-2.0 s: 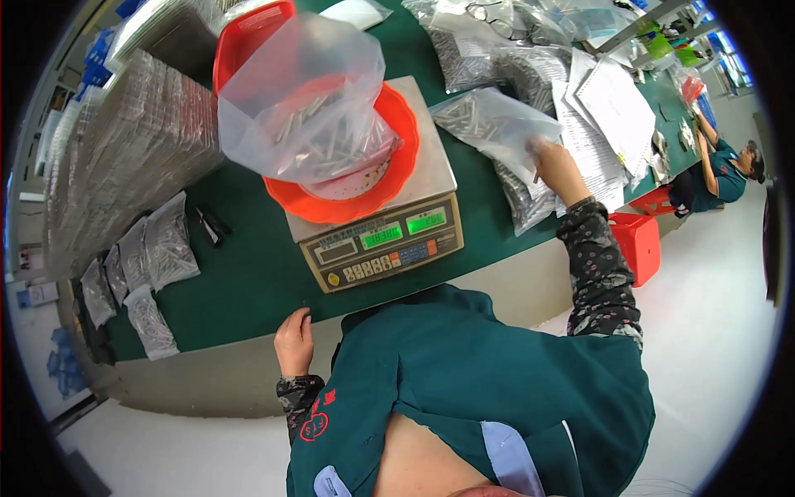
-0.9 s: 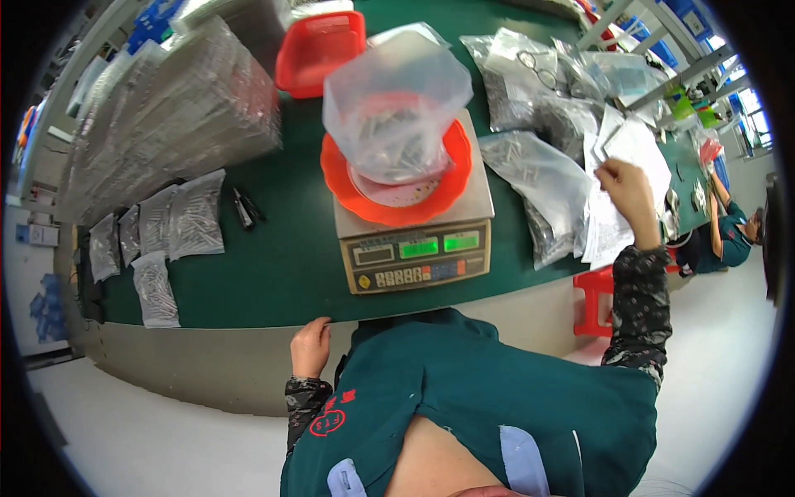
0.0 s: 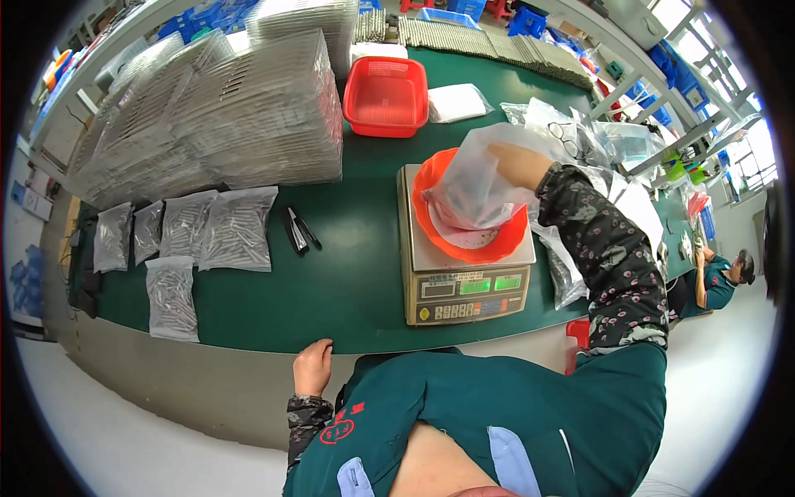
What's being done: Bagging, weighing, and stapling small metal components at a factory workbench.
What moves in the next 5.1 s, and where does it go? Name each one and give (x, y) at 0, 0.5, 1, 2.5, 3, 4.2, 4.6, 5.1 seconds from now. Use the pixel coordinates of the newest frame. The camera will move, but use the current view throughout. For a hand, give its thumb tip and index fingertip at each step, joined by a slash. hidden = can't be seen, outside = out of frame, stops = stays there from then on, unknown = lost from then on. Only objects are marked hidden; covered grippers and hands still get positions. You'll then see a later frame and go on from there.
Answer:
clear plastic bag of metal pins: (478, 184) (478, 184) (478, 184) (478, 184) (478, 184) (492, 182) (456, 193) (311, 318)
small handful of metal pins: hidden (543, 151) (605, 275) hidden hidden hidden hidden hidden
left hand: (329, 348)/(328, 344) (321, 335)/(322, 328) (327, 330)/(330, 324) (343, 326)/(345, 317) (357, 271)/(361, 263) (441, 160)/(422, 158) (338, 176)/(305, 172) (263, 336)/(252, 335)
right hand: (484, 167)/(475, 162) (546, 157)/(536, 165) (607, 275)/(600, 279) (467, 176)/(463, 172) (599, 267)/(598, 271) (540, 176)/(553, 180) (556, 176)/(568, 171) (369, 309)/(374, 300)

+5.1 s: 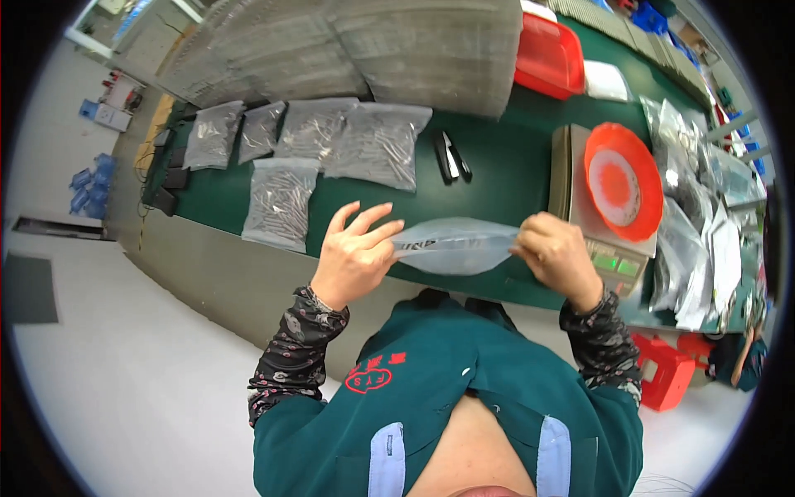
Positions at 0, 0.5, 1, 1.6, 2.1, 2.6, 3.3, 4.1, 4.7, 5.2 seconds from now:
left hand: (394, 254)/(384, 251) (397, 255)/(385, 254) (396, 241)/(403, 236) (400, 216)/(396, 227) (411, 226)/(408, 241) (405, 204)/(414, 219) (408, 204)/(409, 214) (388, 223)/(396, 219) (393, 232)/(394, 222) (392, 225)/(391, 226)
right hand: (518, 251)/(528, 242) (485, 262)/(486, 230) (497, 236)/(495, 238) (491, 207)/(494, 215) (486, 218)/(490, 230) (493, 212)/(489, 229) (507, 215)/(502, 227) (512, 230)/(504, 218) (517, 238)/(512, 226) (514, 232)/(510, 231)

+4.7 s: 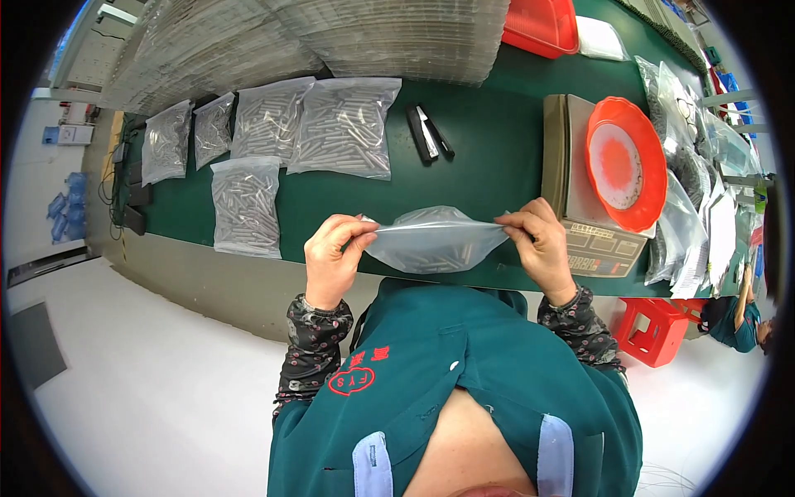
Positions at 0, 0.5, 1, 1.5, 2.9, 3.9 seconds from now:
black stapler: (429, 134) (429, 134) (429, 134) (429, 134) (429, 134) (519, 181)
left hand: (371, 235)/(370, 225) (368, 227)/(367, 227) (365, 237)/(378, 228) (378, 245)/(381, 231) (432, 245)/(424, 232) (445, 235)/(437, 225)
right hand: (509, 230)/(504, 218) (505, 223)/(501, 221) (509, 233)/(493, 222) (505, 241)/(494, 221) (494, 217)/(489, 197) (492, 177)/(510, 173)

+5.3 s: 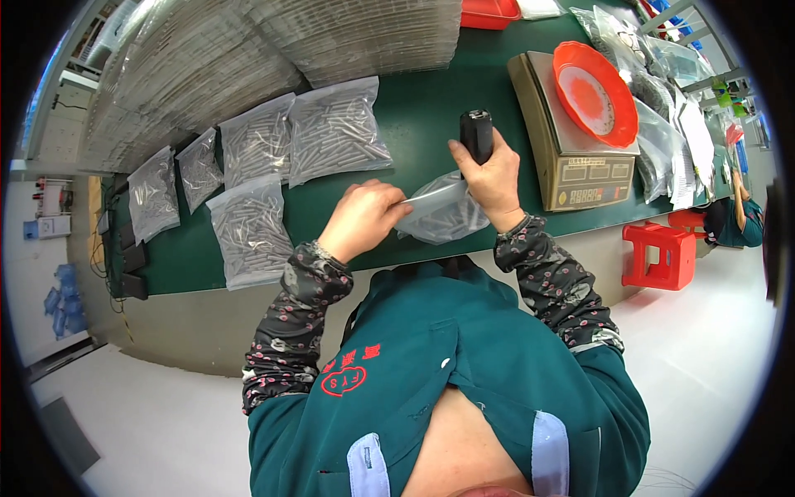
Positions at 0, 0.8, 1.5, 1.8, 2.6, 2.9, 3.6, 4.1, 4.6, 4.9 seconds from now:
clear plastic bag of metal pins: (443, 211) (446, 213) (450, 208) (457, 209) (430, 207) (390, 234) (331, 220) (357, 220) stops
black stapler: (476, 139) (433, 155) (439, 109) (473, 115) (481, 121) stops
left hand: (410, 210)/(400, 206) (389, 222)/(384, 214) (415, 254)/(386, 210) (447, 256)/(416, 202) (410, 217)/(386, 213) (367, 247)/(351, 238) (378, 242)/(351, 190) (347, 240)/(330, 197) (541, 229)/(554, 217) (616, 244)/(625, 241)
right hand: (453, 145)/(474, 150) (403, 168)/(426, 162) (417, 119)/(436, 106) (472, 137)/(488, 112) (449, 208)/(457, 192) (416, 236)/(415, 211) (455, 255)/(449, 249) (512, 266)/(511, 260) (568, 357)/(565, 357) (598, 307)/(595, 305)

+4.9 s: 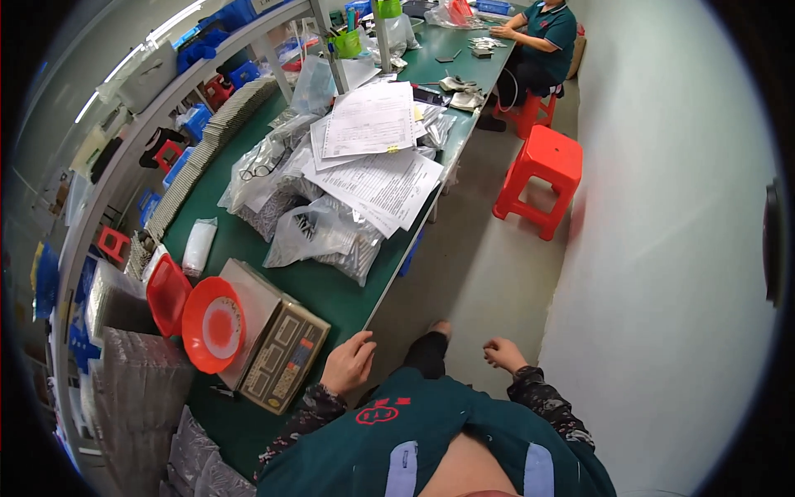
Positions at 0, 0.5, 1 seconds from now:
left hand: (370, 357)/(372, 346) (458, 226)/(462, 214) (482, 172)/(481, 162)
right hand: (488, 351)/(487, 350) (574, 318)/(573, 317) (583, 243)/(583, 246)

